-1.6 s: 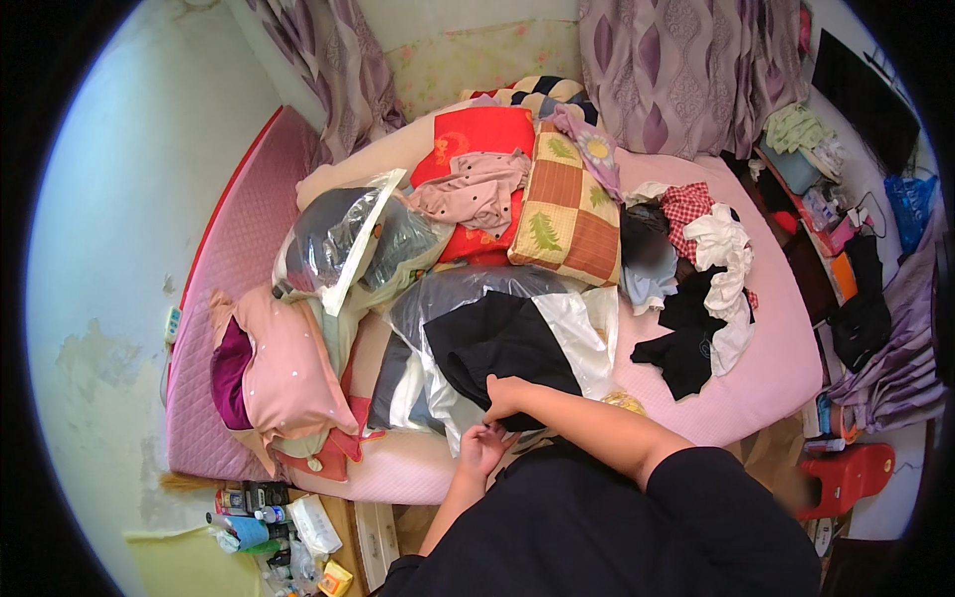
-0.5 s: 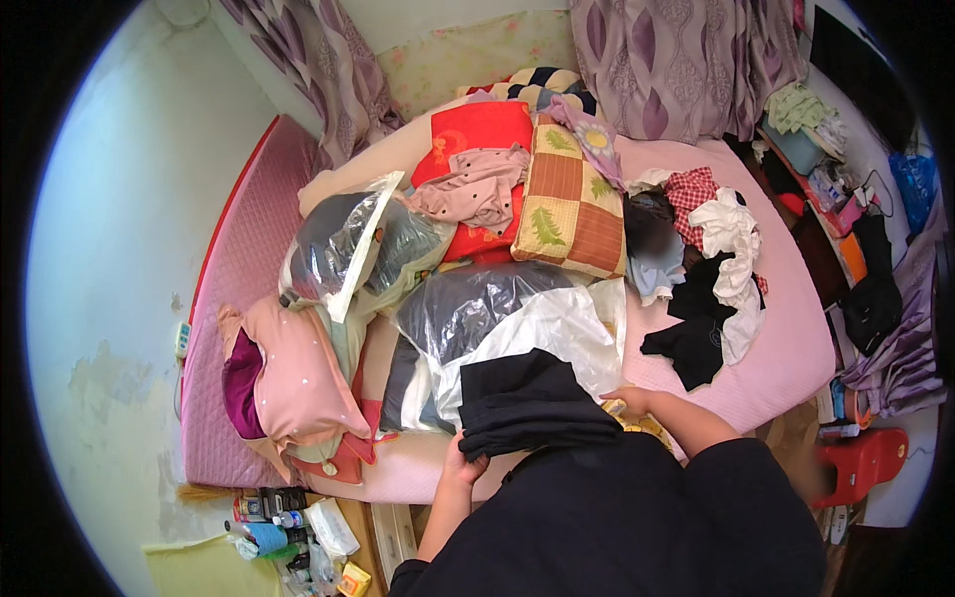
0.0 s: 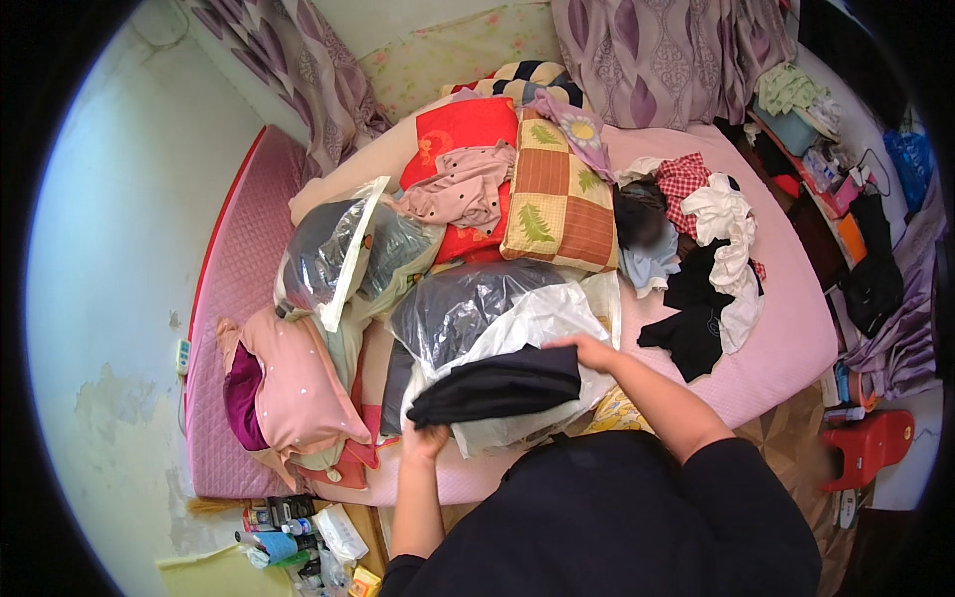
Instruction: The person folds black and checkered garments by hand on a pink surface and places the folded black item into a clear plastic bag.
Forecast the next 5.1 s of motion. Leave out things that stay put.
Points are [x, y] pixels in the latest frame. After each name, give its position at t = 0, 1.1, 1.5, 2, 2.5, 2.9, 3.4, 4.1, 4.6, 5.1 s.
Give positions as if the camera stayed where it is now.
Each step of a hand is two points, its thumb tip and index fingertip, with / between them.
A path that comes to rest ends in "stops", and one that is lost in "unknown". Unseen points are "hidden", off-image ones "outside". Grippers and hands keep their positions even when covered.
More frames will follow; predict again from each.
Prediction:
plain black garment: [497, 385] [474, 375] [473, 371] [476, 382] [474, 395] [484, 373] [548, 381] [649, 387] [639, 413] hidden
clear plastic drawstring bag: [504, 328] [504, 328] [504, 328] [504, 328] [504, 328] [504, 328] [504, 328] [504, 328] [504, 328] [495, 353]
left hand: [422, 396]/[434, 385] [395, 410]/[424, 406] [442, 389]/[404, 386] [435, 391]/[418, 403] [444, 412]/[462, 401] [459, 390]/[467, 376] [531, 410]/[532, 364] [520, 463]/[521, 430] [509, 443]/[515, 420] [518, 393]/[515, 398]
right hand: [564, 357]/[544, 349] [527, 365]/[541, 378] [526, 363]/[541, 364] [520, 383]/[514, 380] [514, 411]/[501, 406] [564, 367]/[574, 326] [572, 402]/[554, 367] [672, 375]/[661, 376] [658, 393]/[646, 399] unknown

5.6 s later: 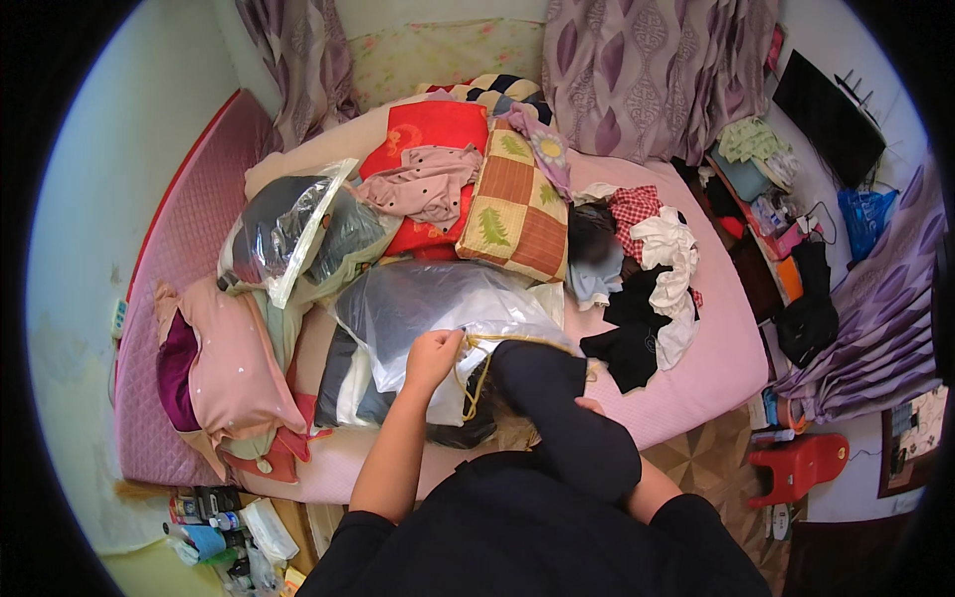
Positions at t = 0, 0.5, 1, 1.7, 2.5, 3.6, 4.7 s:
plain black garment: hidden hidden hidden [506, 345] [419, 301] [397, 298] hidden
clear plastic drawstring bag: [445, 321] [454, 316] [451, 326] [463, 315] [460, 281] [444, 286] [466, 310]
left hand: [457, 333]/[455, 348] [463, 357]/[465, 354] [454, 351]/[459, 352] [464, 380]/[469, 383] [472, 388]/[482, 389] [450, 414]/[462, 413] [447, 400]/[458, 402]

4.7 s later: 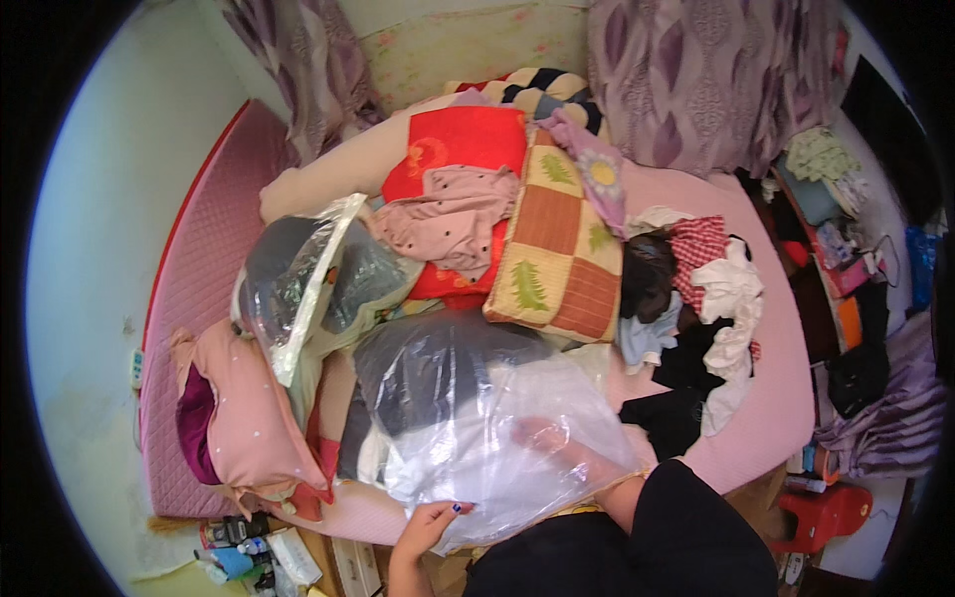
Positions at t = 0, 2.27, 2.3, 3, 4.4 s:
clear plastic drawstring bag: [485, 418] [462, 417] stops
black T-shirt with blue bow print: [667, 418] [626, 360] [621, 367] [508, 452] [531, 465]
left hand: [459, 513]/[471, 510] [532, 419]/[530, 404] [530, 418]/[533, 405] [475, 456]/[478, 444] [474, 467]/[473, 454]
right hand: [520, 435]/[514, 428] [681, 375]/[666, 359] [678, 378]/[660, 361] [533, 468]/[535, 428] [586, 417]/[575, 426]

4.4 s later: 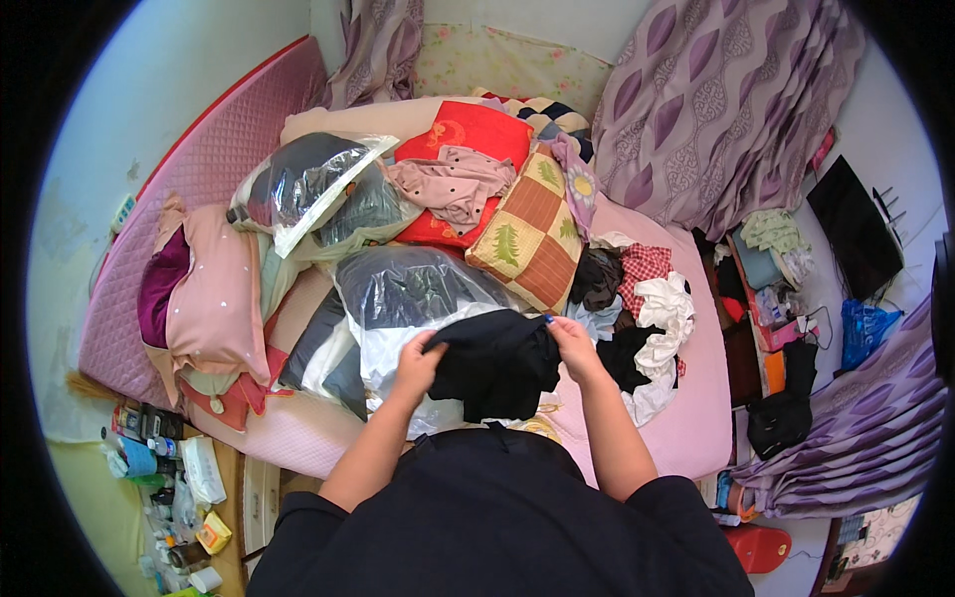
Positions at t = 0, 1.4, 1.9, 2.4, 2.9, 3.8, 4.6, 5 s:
black T-shirt with blue bow print: [492, 361] [543, 259] [478, 371] [487, 361] [511, 374] [500, 386] [506, 395] [509, 398]
left hand: [446, 347]/[446, 338] [372, 247]/[370, 235] [393, 447]/[379, 439] [442, 373]/[418, 345] [489, 381]/[495, 373] [469, 385]/[464, 376] [475, 388]/[493, 371] [476, 388]/[492, 378]
right hand: [547, 321]/[536, 328] [689, 267]/[682, 254] [534, 416]/[540, 424] [540, 410]/[545, 405] [546, 395]/[553, 396] [535, 368]/[540, 361] [529, 380]/[513, 362] [527, 395]/[502, 372]

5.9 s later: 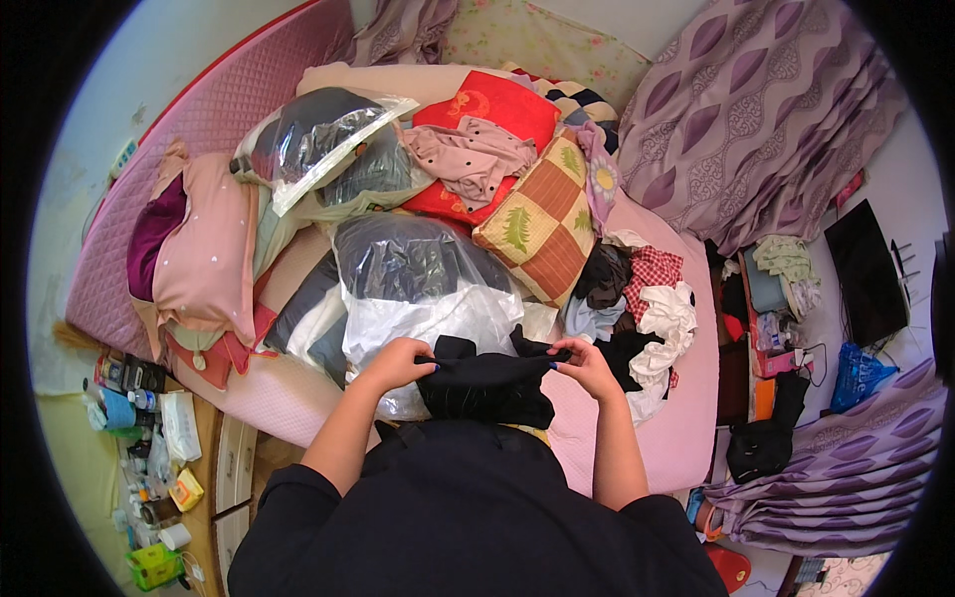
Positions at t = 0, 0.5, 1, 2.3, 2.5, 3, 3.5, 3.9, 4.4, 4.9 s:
black T-shirt with blue bow print: [486, 385] [487, 374] [491, 368] [490, 398] [485, 402] [479, 401] [460, 386] [459, 390] [461, 395] [495, 363]
left hand: [434, 370]/[427, 361] [415, 348]/[416, 336] [422, 325]/[426, 319] [469, 370]/[486, 336] [469, 385]/[493, 349] [460, 396]/[484, 345] [423, 409]/[411, 362] [416, 420]/[428, 378] [417, 429]/[436, 384] [448, 340]/[452, 331]
right hand: [557, 366]/[554, 350] [577, 348]/[577, 345] [587, 342]/[587, 333] [508, 376]/[486, 362] [497, 388]/[492, 377] [477, 386]/[481, 370] [486, 374]/[483, 366] [471, 380]/[464, 372] [455, 387]/[437, 379] [549, 344]/[554, 338]

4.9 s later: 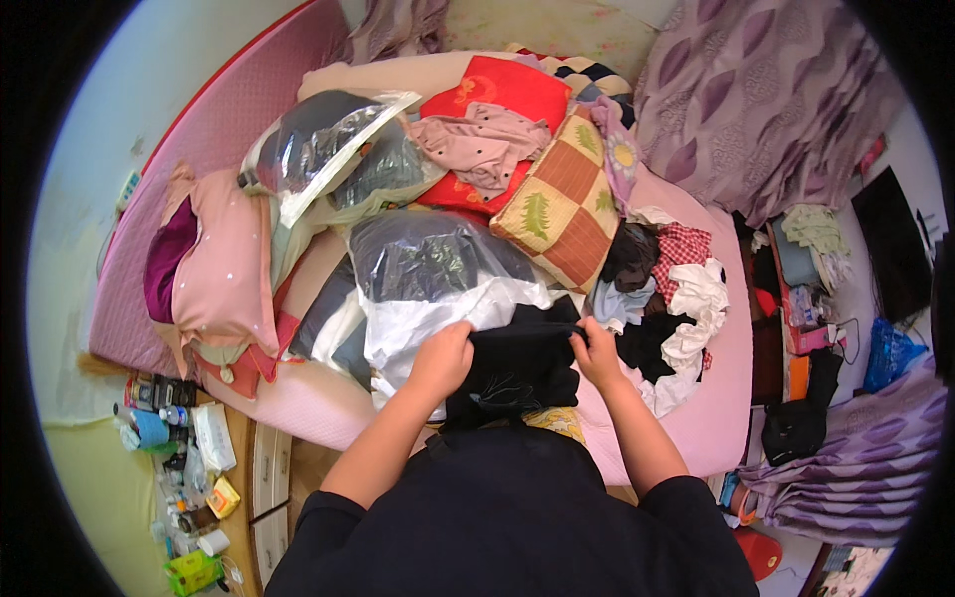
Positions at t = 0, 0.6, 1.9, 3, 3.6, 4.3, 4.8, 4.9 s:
black T-shirt with blue bow print: [516, 361] [699, 169] [495, 285] [458, 297] [457, 300] [478, 291] [486, 290] [489, 290]
left hand: [465, 341]/[469, 332] [658, 56]/[685, 44] [363, 310]/[367, 304] [411, 388]/[402, 387] [414, 401]/[414, 400] [458, 369]/[447, 356] [453, 365]/[448, 358] [449, 361]/[444, 355]
right hand: [572, 338]/[577, 331] [812, 195]/[822, 209] [499, 389]/[504, 378] [457, 396]/[452, 388] [477, 369]/[476, 370] [593, 294]/[600, 285] [598, 278]/[599, 283] [606, 278]/[607, 282]

